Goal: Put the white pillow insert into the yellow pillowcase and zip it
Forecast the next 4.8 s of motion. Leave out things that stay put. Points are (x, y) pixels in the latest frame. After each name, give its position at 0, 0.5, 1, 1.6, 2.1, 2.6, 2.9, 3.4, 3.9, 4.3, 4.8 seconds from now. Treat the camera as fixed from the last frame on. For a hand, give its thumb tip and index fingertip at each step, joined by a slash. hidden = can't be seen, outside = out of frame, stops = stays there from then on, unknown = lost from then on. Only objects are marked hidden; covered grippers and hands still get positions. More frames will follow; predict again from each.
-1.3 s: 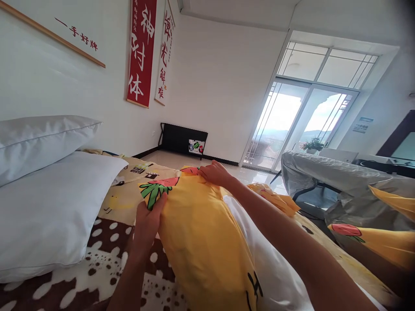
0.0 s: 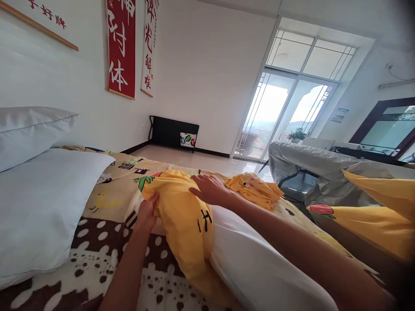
yellow pillowcase with carrot print: (183, 220) (182, 222) (196, 238) (215, 221) (220, 231) (241, 262) (229, 239) (239, 246) (217, 255) (223, 265) (226, 254)
white pillow insert: (250, 257) (265, 264) (274, 256) (278, 244) (317, 266) (307, 272) (321, 279) (314, 255) (295, 256) (305, 282) (299, 277)
left hand: (160, 193)/(160, 188) (154, 196)/(153, 193) (164, 214)/(164, 210) (178, 193)/(179, 188) (180, 198)/(182, 196) unknown
right hand: (192, 194)/(191, 186) outside/(251, 309) (284, 290)/(258, 270) (304, 264)/(271, 242) (238, 231)/(229, 219) (206, 230)/(206, 227) (220, 231)/(218, 221) (228, 246)/(219, 238) (219, 233)/(220, 226) (202, 253)/(208, 247) (216, 220)/(216, 218)

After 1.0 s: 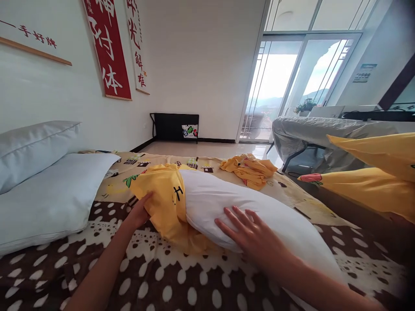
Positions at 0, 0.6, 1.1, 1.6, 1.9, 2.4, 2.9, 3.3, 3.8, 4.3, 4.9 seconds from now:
yellow pillowcase with carrot print: (165, 200) (174, 186) (177, 192) (172, 201) (172, 192) (179, 195) (167, 204) (162, 204) (168, 200) (172, 201) (166, 206)
white pillow insert: (246, 216) (250, 207) (271, 216) (262, 221) (265, 223) (265, 207) (256, 211) (253, 225) (254, 224) (258, 224) (255, 233)
left hand: (154, 192)/(156, 190) (161, 174)/(162, 170) (163, 178)/(165, 176) unknown
right hand: (236, 232)/(216, 220) (254, 213)/(230, 200) (201, 194)/(198, 188) (181, 198)/(182, 196) (184, 195)/(186, 189) (191, 205)/(186, 201) (191, 199)/(193, 194) (171, 210)/(178, 208) (189, 190)/(189, 188) (188, 186)/(192, 186) (182, 196)/(184, 199)

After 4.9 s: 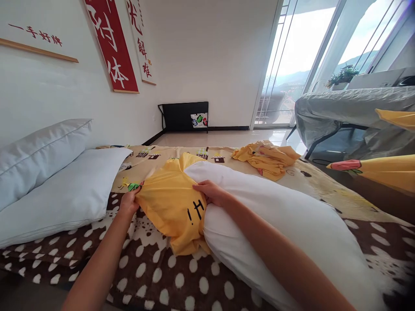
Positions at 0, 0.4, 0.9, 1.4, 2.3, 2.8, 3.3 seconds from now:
yellow pillowcase with carrot print: (172, 200) (161, 209) (158, 217) (150, 222) (153, 179) (158, 174) (159, 173)
white pillow insert: (272, 229) (267, 223) (259, 220) (254, 220) (278, 192) (280, 192) (287, 186)
left hand: (142, 187)/(142, 184) (129, 205)/(128, 201) (122, 221)/(123, 206) (128, 192)/(134, 193) (159, 191)/(155, 185) unknown
right hand: (191, 188)/(192, 192) (172, 182)/(176, 180) (192, 179)/(195, 178) (231, 176)/(238, 180) (245, 165)/(251, 159) (200, 182)/(191, 161) (205, 177)/(194, 162)

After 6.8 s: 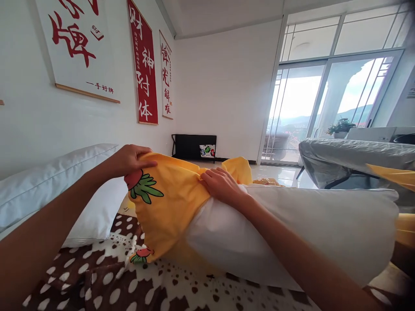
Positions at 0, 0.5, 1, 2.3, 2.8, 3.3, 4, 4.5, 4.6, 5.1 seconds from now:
yellow pillowcase with carrot print: (172, 200) (175, 204) (179, 203) (182, 206) (186, 215) (192, 196) (190, 199) (179, 206) (176, 209) (176, 216)
white pillow insert: (279, 233) (276, 233) (266, 231) (278, 239) (286, 240) (283, 236) (276, 236) (273, 229) (273, 230) (279, 233)
left hand: (157, 166)/(148, 166) (141, 153)/(146, 163) (172, 184)/(172, 180) unknown
right hand: (203, 176)/(206, 180) (227, 176)/(226, 180) (221, 170)/(219, 176) (201, 168)/(202, 176) (202, 188)/(201, 191) (227, 164)/(238, 175) (239, 170)/(243, 177) (181, 183)/(180, 180) (180, 185)/(180, 181) (187, 188)/(184, 181)

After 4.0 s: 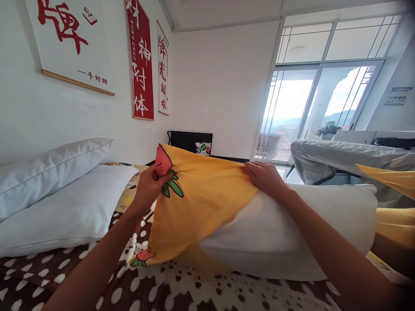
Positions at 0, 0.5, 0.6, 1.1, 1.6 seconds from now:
yellow pillowcase with carrot print: (198, 197) (191, 204) (187, 207) (187, 214) (186, 195)
white pillow insert: (279, 232) (281, 224) (280, 226) (287, 229) (281, 235)
right hand: (243, 168)/(246, 175) (190, 180)/(187, 177) (188, 182)/(187, 178) (195, 185)/(191, 179) (226, 160)/(232, 169)

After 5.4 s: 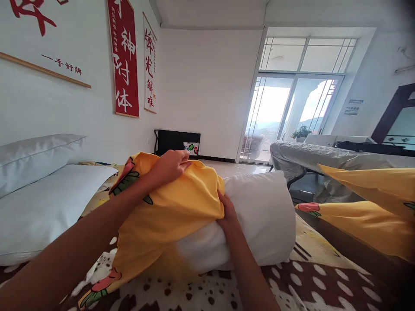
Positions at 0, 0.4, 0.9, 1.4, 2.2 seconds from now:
yellow pillowcase with carrot print: (170, 206) (166, 213) (166, 215) (172, 209) (158, 214)
left hand: (191, 164)/(180, 165) (186, 185)/(176, 180) (184, 183)/(183, 183) (189, 171)/(184, 174) (135, 190)/(119, 188)
right hand: (218, 192)/(213, 188) (219, 196)/(217, 193) (223, 206)/(219, 202) (187, 245)/(177, 230) (195, 237)/(197, 238)

